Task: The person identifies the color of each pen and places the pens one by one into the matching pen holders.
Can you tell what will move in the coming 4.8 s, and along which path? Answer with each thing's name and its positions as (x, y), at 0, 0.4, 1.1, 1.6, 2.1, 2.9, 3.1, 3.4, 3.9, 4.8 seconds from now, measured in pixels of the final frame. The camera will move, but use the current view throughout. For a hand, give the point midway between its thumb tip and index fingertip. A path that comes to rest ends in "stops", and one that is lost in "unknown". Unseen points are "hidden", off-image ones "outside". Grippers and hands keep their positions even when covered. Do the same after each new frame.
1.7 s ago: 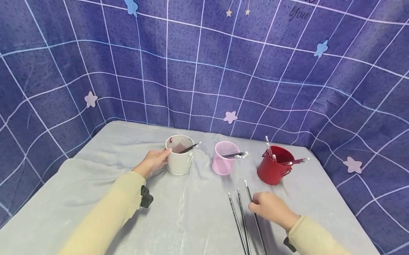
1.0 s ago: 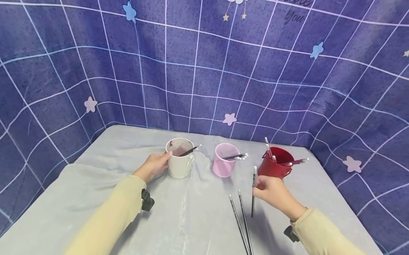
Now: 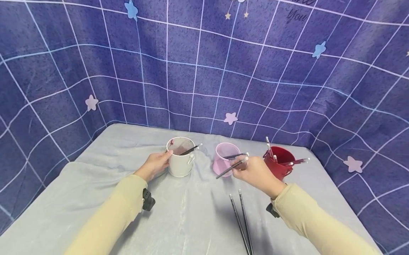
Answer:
black pencil with white eraser: (231, 169) (224, 153) (204, 141) (200, 144) (196, 147) (192, 152) (189, 153) (188, 153) (189, 152) hidden
right hand: (229, 168) (221, 154) (203, 140) (200, 143) (195, 148) (190, 153) (187, 155) (185, 156) (184, 158) (237, 190)

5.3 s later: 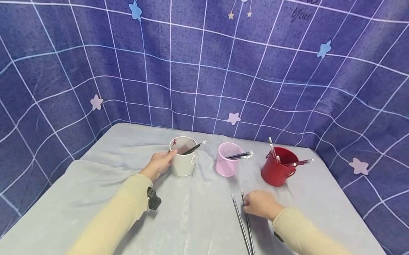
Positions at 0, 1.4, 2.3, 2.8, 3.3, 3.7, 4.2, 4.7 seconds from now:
black pencil with white eraser: (248, 224) (251, 211) (228, 176) (217, 142) (200, 144) (192, 149) (189, 153) (186, 153)
right hand: (245, 209) (245, 196) (227, 168) (217, 141) (200, 143) (191, 149) (188, 154) (223, 174)

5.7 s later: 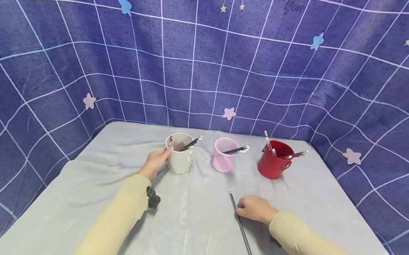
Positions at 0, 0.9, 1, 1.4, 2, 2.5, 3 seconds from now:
black pencil with white eraser: (240, 222) (241, 220) (242, 216) (243, 203) (234, 180) (219, 143) (205, 128)
right hand: (236, 213) (234, 210) (234, 206) (236, 193) (230, 176) (216, 142) (206, 121)

